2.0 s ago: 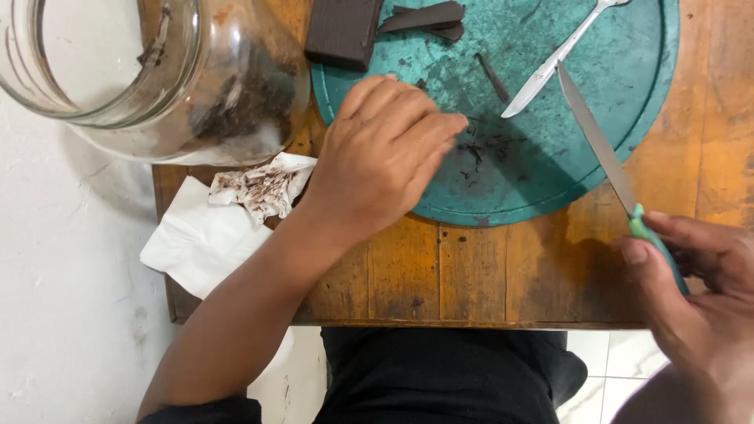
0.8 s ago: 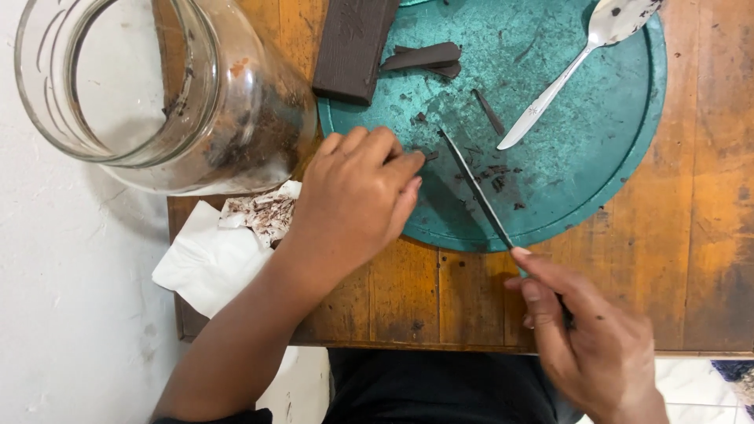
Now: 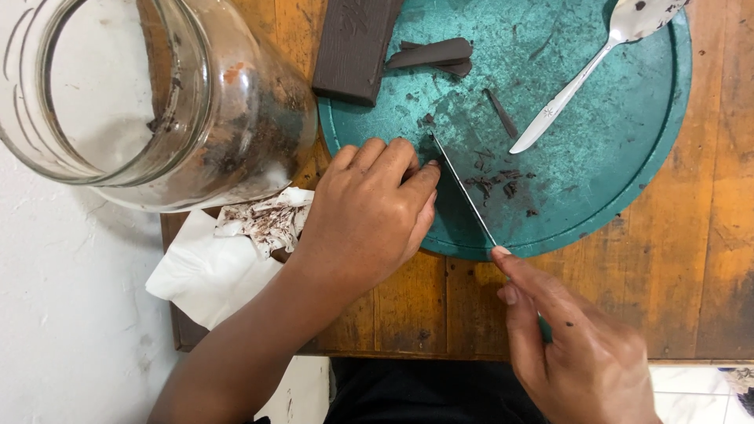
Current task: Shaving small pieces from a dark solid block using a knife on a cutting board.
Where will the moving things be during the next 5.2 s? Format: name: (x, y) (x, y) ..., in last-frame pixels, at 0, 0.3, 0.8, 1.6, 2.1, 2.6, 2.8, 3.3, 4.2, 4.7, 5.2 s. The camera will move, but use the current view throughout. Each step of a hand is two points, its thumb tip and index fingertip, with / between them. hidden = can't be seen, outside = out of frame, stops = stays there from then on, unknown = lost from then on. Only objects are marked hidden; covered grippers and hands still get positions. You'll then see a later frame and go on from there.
knife with teal handle: (490, 237) (485, 220) (487, 233) (488, 237) (484, 224) (483, 232) (477, 215) (478, 227) (480, 227) (475, 219) (471, 219)
left hand: (430, 192)/(432, 172) (432, 192)/(433, 169) (429, 194)/(429, 173) (428, 192)/(422, 184) (428, 193)/(425, 182) (421, 194)/(418, 188) (424, 192)/(420, 185) (422, 192)/(417, 189) (414, 199)/(410, 190) (405, 192)/(408, 192) (394, 183)/(413, 189)
right hand: (512, 292)/(501, 256) (514, 267)/(494, 237) (513, 283)/(503, 253) (516, 288)/(505, 255) (508, 275)/(498, 246) (509, 279)/(499, 252) (500, 264)/(491, 235) (505, 274)/(489, 244) (508, 277)/(497, 252) (501, 266)/(490, 236) (498, 265)/(486, 243)

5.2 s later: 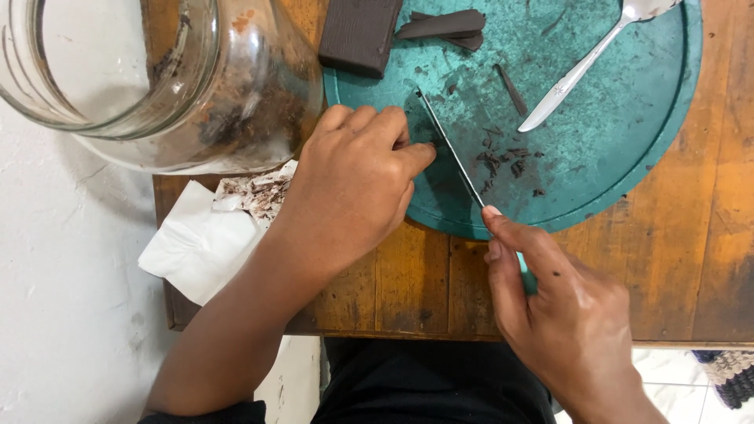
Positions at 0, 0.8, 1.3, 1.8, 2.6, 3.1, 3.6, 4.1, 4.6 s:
knife with teal handle: (477, 197) (498, 199) (495, 202) (496, 196) (487, 203) (485, 200) (489, 202) (494, 212) (499, 206)
small chocolate piece: hidden hidden (449, 144) (441, 146) (429, 149) (436, 150) (444, 152) (451, 153) (453, 149)
left hand: (399, 158)/(418, 165) (427, 156)/(429, 161) (427, 181)/(439, 154) (420, 171)/(416, 164) (422, 174)/(415, 165) (420, 175)/(414, 167) (425, 163)/(423, 165) (432, 197)/(433, 174) (428, 189)/(445, 162)
right hand: (503, 243)/(492, 220) (521, 249)/(516, 223) (522, 250)/(512, 221) (519, 244)/(514, 215) (511, 253)/(502, 222) (508, 247)/(499, 219) (515, 249)/(505, 221) (521, 259)/(515, 238) (526, 253)/(520, 228)

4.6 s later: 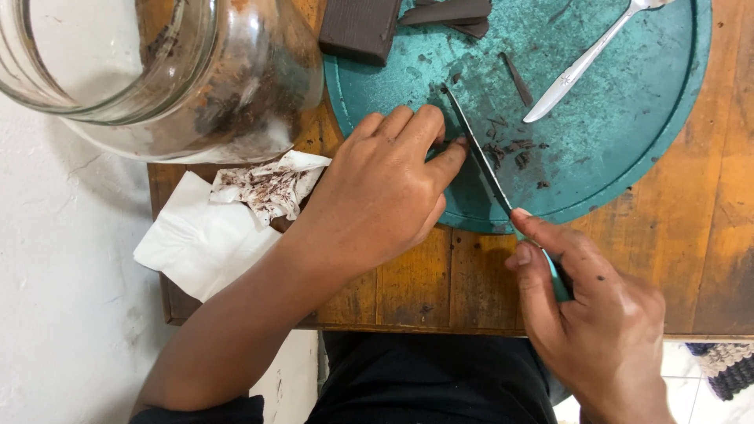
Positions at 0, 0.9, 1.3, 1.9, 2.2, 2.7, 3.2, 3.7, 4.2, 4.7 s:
knife with teal handle: (503, 199) (510, 191) (509, 192) (516, 193) (512, 194) (514, 194) (505, 198) (502, 184) (495, 179) (495, 193)
left hand: (431, 182)/(448, 153) (440, 177)/(459, 125) (433, 173)/(452, 131) (451, 190)/(467, 137) (449, 194)/(464, 150) (434, 181)/(446, 149) (433, 185)/(449, 142) (432, 188)/(450, 144) (432, 185)/(449, 146) (429, 176)/(439, 154)
right hand: (529, 247)/(524, 221) (532, 237)/(527, 208) (530, 237)/(526, 208) (542, 241)/(537, 209) (537, 244)/(533, 208) (540, 244)/(536, 213) (531, 246)/(526, 220) (521, 232)/(517, 200) (519, 225)/(512, 195) (518, 238)/(515, 213)

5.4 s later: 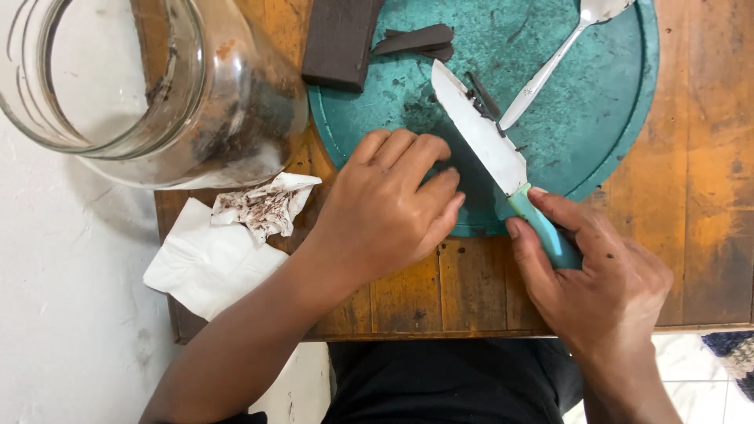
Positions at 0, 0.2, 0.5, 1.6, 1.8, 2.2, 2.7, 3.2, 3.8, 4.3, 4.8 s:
knife with teal handle: (503, 168) (505, 167) (495, 161) (454, 182) (460, 195) (459, 197) (454, 184) (454, 186) (474, 169) (599, 140) (601, 149)
pile of chocolate shavings: (483, 112) (484, 107) (481, 98) (455, 115) (464, 117) (474, 136) (488, 162) stops
left hand: (458, 188)/(444, 183) (456, 172)/(447, 187) (472, 184)/(459, 162) (457, 193)/(421, 231) (460, 204)/(418, 235) (459, 208)/(421, 238) (456, 196)/(416, 228) (458, 198)/(418, 231) (466, 185)/(463, 208) (439, 151)/(441, 111) (470, 105)/(474, 85)
right hand: (515, 215)/(539, 197) (517, 215)/(541, 197) (507, 221)/(527, 198) (537, 204)/(504, 139) (528, 195)/(481, 127) (523, 186)/(478, 117) (527, 159)/(521, 161) (506, 155)/(500, 154) (497, 224)/(506, 186) (613, 193)/(625, 162) (617, 202)/(624, 166)

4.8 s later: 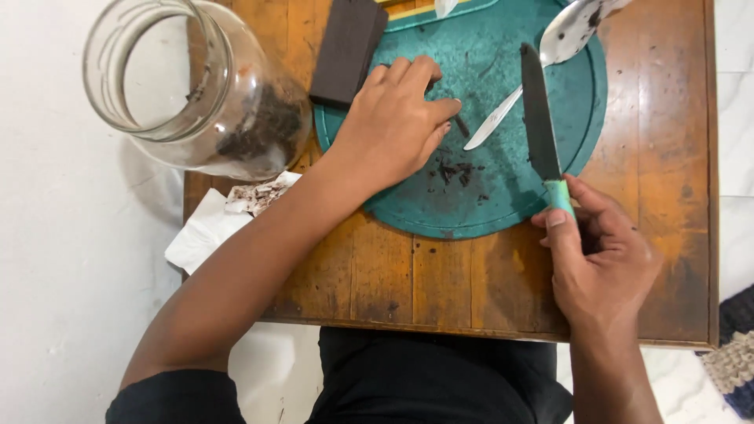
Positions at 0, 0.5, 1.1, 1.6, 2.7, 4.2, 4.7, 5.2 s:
knife with teal handle: (548, 163) (545, 168) (546, 168) (548, 171) (468, 211) (449, 213) stops
long thin chocolate sliver: (461, 124) (461, 124) (457, 137) (458, 140) (362, 163) hidden hidden (412, 163)
left hand: (445, 123)/(448, 107) (449, 114)/(443, 120) (459, 125)/(462, 121) (450, 132)/(449, 130) (354, 168)/(357, 170) (399, 172)/(407, 170) stops
right hand: (560, 207)/(569, 178) (557, 210)/(560, 184) (559, 211)/(559, 183) (565, 214)/(563, 185) (486, 251)/(491, 221) (467, 251)/(465, 223) (471, 258)/(466, 231) (471, 257)/(469, 225)

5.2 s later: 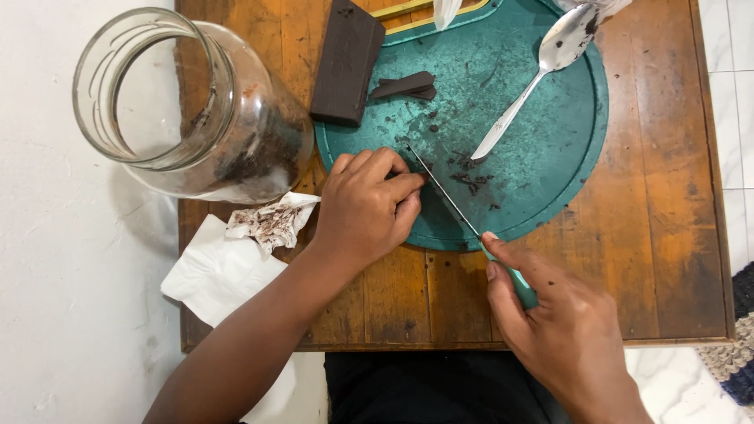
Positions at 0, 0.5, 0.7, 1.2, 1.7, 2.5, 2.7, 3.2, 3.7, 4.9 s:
knife with teal handle: (472, 228) (471, 219) (468, 229) (464, 229) (463, 230) (455, 222) (454, 231) (450, 231) stops
left hand: (413, 187)/(423, 184) (414, 188)/(416, 184) (412, 187)/(416, 185) (404, 189)/(414, 189) (400, 191)/(415, 185) (403, 191)/(397, 188) (402, 190)/(396, 187) stops
right hand: (495, 271)/(492, 238) (494, 260)/(488, 231) (490, 269)/(484, 240) (486, 269)/(480, 243) (485, 273)/(478, 242) (477, 261)/(470, 237) (477, 271)/(470, 245) (471, 273)/(466, 245) stops

